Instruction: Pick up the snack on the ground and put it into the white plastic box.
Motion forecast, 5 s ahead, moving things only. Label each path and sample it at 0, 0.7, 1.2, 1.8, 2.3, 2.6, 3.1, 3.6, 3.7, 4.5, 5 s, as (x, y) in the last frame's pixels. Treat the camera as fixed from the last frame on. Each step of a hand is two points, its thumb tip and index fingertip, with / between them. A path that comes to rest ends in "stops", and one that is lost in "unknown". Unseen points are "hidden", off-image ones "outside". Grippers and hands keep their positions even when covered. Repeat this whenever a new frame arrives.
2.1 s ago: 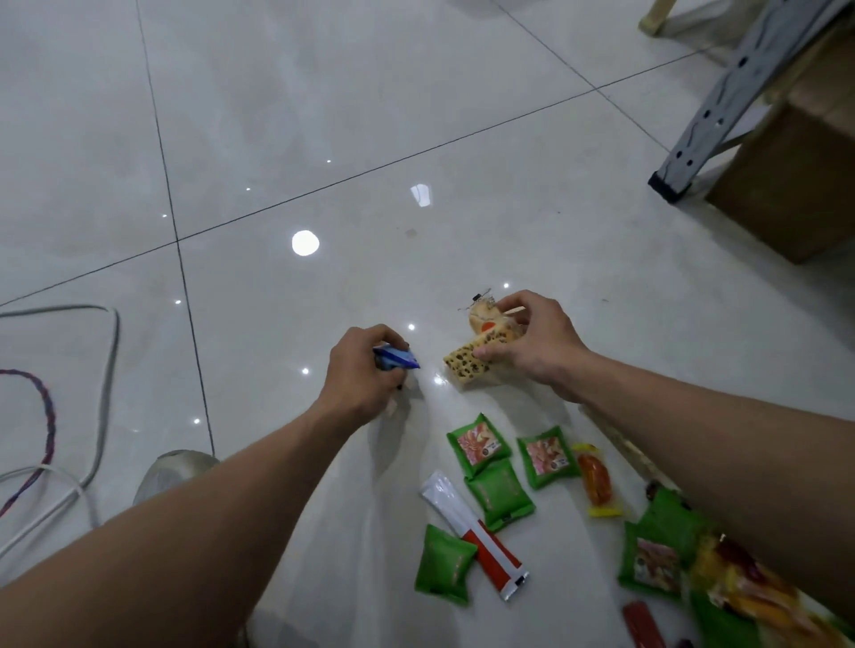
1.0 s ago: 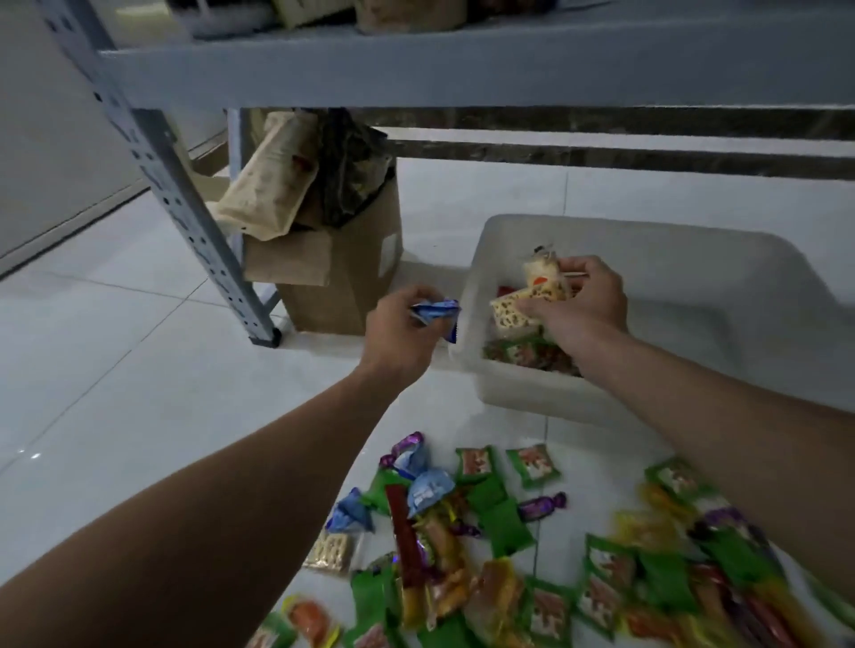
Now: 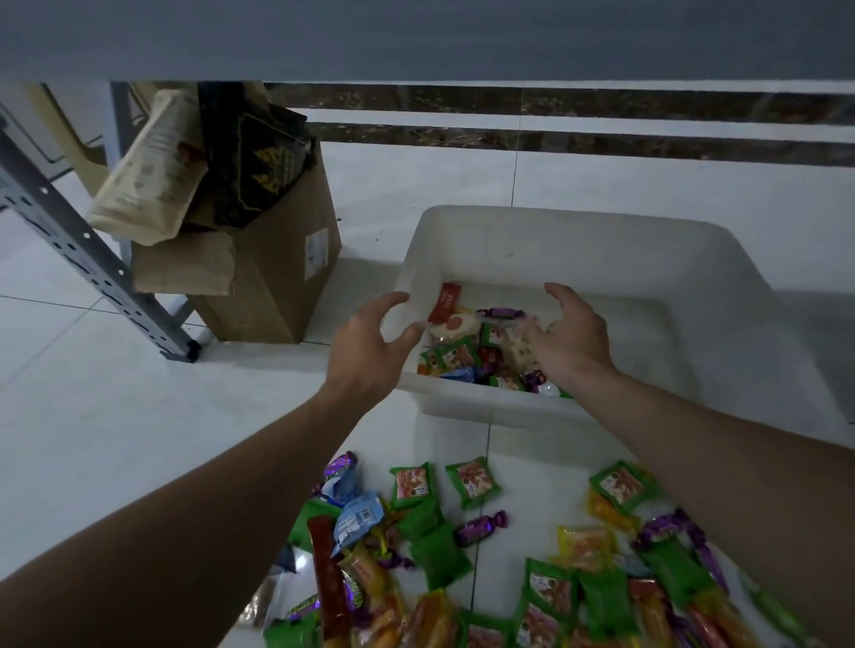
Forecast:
green square snack packet: outside outside outside outside outside outside outside (267, 447) (300, 408) (479, 331) (493, 344)
orange candy in yellow wrapper: outside outside outside outside outside outside (167, 632) (295, 461) (350, 427) (565, 307) (546, 356)
left hand: (422, 316)/(407, 289) (176, 379)/(157, 352) (43, 595)/(23, 563) outside outside outside outside (247, 475)/(230, 448) (287, 435)/(270, 408) (484, 319)/(481, 292) (457, 307)/(448, 283)
right hand: (524, 314)/(548, 280) (281, 375)/(315, 321) (110, 612)/(140, 521) outside/(152, 644) outside/(168, 647) outside (172, 639)/(173, 611) (300, 452)/(310, 434) (353, 419)/(363, 403) (545, 310)/(565, 296) (529, 314)/(550, 294)

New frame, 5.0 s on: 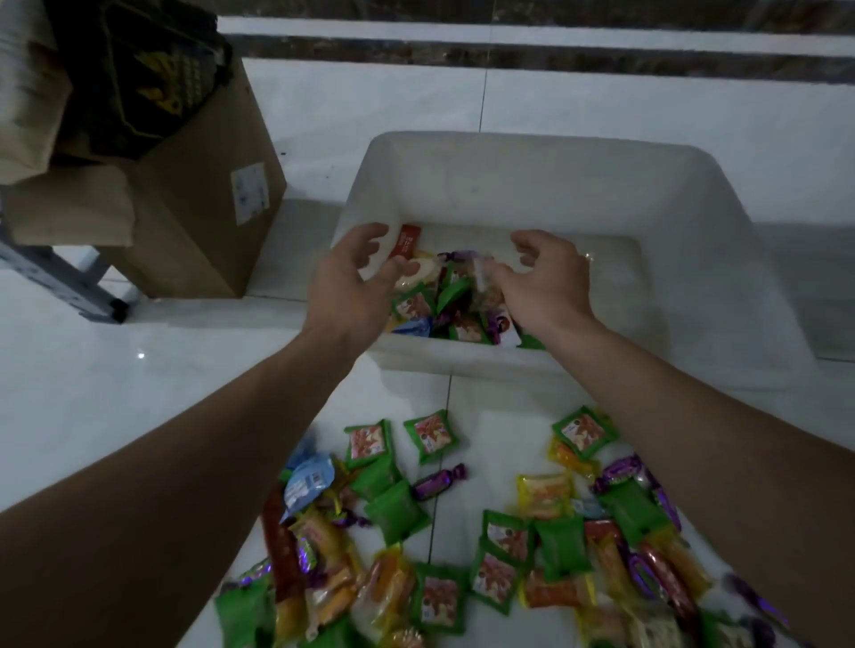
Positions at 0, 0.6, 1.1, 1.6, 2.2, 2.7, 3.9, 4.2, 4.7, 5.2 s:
orange candy in yellow wrapper: (493, 308) (441, 418) hidden hidden hidden hidden hidden hidden hidden hidden
pair of green snack packets: outside outside outside outside outside outside outside outside (148, 633) (162, 588)
left hand: (400, 251)/(389, 222) (6, 368)/outside outside outside outside outside outside outside outside outside
right hand: (486, 256)/(511, 232) (127, 376)/(209, 305) outside/(27, 525) outside outside outside outside outside outside/(122, 626) (89, 640)/(103, 621)

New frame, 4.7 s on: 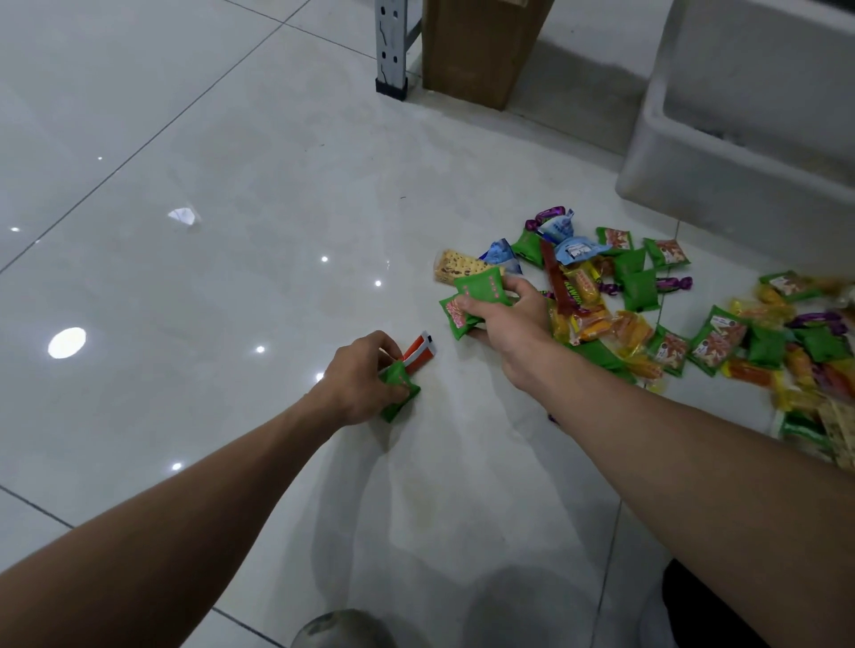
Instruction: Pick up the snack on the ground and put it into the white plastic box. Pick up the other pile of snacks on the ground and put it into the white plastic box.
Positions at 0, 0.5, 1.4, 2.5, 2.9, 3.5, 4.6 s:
pair of green snack packets: (474, 299) (519, 260) (847, 105) (769, 192) stops
red-white stick sachet and green packet: (405, 374) (444, 293) (768, 88) (735, 169) stops
left hand: (412, 390)/(402, 357) (461, 311)/(453, 261) (832, 78)/(821, 31) (854, 82)/(838, 60) outside unknown
right hand: (453, 299)/(481, 278) (504, 258)/(516, 248) outside outside outside unknown

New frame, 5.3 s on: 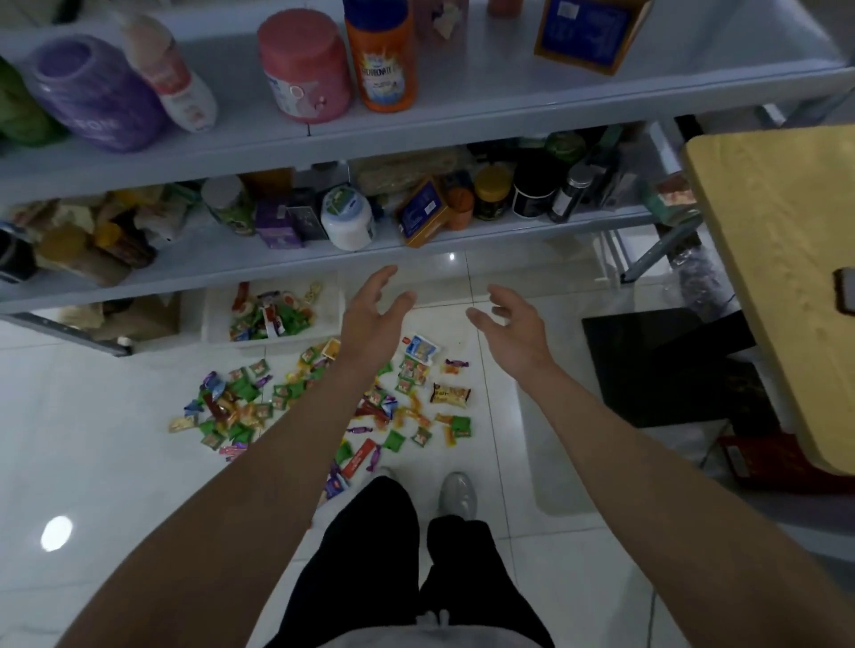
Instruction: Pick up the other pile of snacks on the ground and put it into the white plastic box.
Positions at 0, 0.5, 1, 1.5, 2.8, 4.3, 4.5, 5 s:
blue and white snack pouch: (421, 349) (421, 349) (421, 349) (421, 349) (426, 350) (301, 314) (309, 323) (315, 321)
purple candy and orange candy: (454, 366) (454, 366) (454, 366) (454, 366) (450, 350) (326, 304) (324, 302) (328, 325)
left hand: (408, 285)/(397, 262) (386, 318)/(372, 298) (407, 328)/(400, 315) (422, 352)/(419, 343) (430, 358)/(416, 333) (287, 318)/(286, 308) (297, 320)/(293, 306) (310, 315)/(304, 303)
right hand: (470, 306)/(489, 285) (459, 336)/(472, 314) (453, 346)/(465, 332) (448, 366)/(458, 356) (441, 353)/(447, 348) (317, 314)/(320, 306) (316, 311)/(318, 306) (331, 309)/(335, 296)

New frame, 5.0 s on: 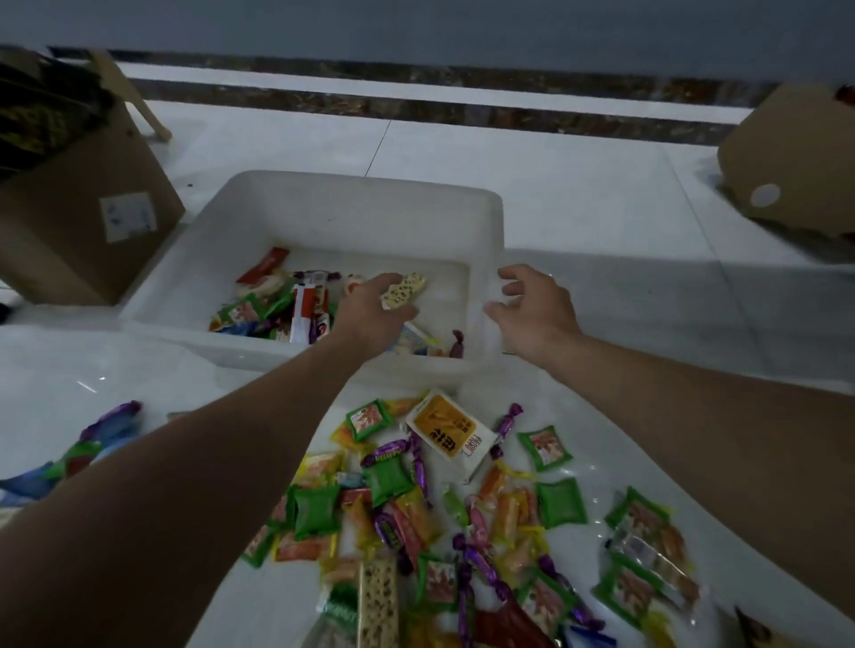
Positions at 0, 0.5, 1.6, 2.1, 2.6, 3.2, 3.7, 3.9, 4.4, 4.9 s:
yellow snack bag with brown edges: (764, 632) (764, 632) (746, 548) (726, 509) (729, 503) (764, 469) (667, 339) (598, 293) (491, 263) (439, 321)
orange candy and clear-wrapped snack: (659, 556) (659, 556) (659, 556) (672, 555) (698, 571) (723, 517) (615, 360) (509, 296) (404, 310) hidden
left hand: (415, 305)/(404, 277) (686, 299)/(659, 251) (711, 546)/(695, 485) (681, 592)/(677, 520) (704, 606)/(693, 558) (729, 549)/(726, 513) (629, 389)/(620, 355) (525, 319)/(512, 290) (418, 318)/(407, 302) (412, 331)/(393, 288)
right hand: (487, 296)/(499, 267) (836, 356)/outside (809, 624)/(815, 583) (774, 564)/(793, 537) (780, 560)/(817, 517) (824, 539)/outside (719, 399)/(754, 362) (623, 337)/(658, 308) (480, 286)/(510, 256) (447, 277)/(484, 256)

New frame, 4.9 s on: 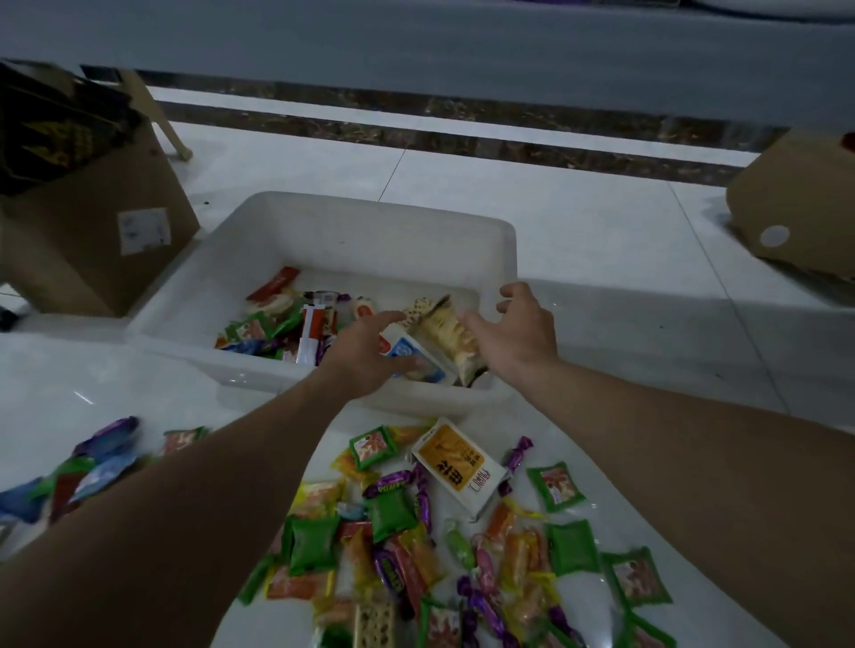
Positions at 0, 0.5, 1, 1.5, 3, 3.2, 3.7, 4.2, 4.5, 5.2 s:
overlapping green snack packets: outside outside outside outside outside outside outside (619, 397) (543, 339) (470, 356)
orange candy in yellow wrapper: outside outside outside outside outside outside (718, 541) (501, 339) (433, 345) hidden
left hand: (424, 358)/(405, 312) (560, 397)/(529, 336) (787, 597)/(755, 511) outside/(827, 612) outside outside (715, 547)/(716, 524) (509, 345)/(505, 332) (442, 350)/(440, 333) (442, 334)/(424, 307)
right hand: (462, 304)/(500, 285) (648, 424)/(675, 375) outside outside outside outside (834, 611)/outside (590, 406)/(607, 377) (520, 353)/(537, 329) (507, 333)/(532, 313)

